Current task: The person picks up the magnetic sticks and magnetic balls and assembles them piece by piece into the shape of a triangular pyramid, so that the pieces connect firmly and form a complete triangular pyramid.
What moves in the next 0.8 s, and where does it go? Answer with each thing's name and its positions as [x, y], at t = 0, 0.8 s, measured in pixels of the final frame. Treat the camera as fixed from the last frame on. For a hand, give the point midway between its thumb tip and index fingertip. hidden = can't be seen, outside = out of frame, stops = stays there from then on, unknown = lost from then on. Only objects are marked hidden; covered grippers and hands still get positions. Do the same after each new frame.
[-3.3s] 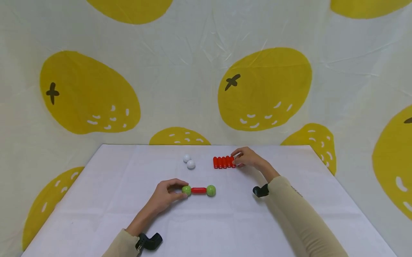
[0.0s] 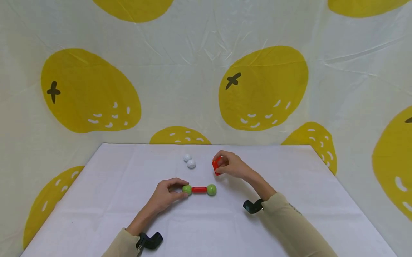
red magnetic stick: [216, 168] [207, 175]
right hand: [219, 167] [210, 174]

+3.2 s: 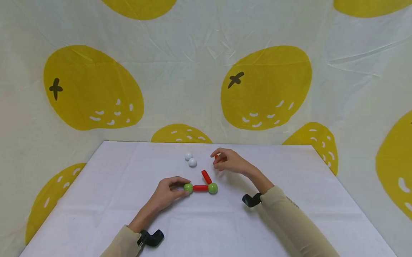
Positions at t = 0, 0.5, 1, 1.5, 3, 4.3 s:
white magnetic ball: [192, 162] [192, 162] [193, 163] [193, 165] [199, 165] [202, 169]

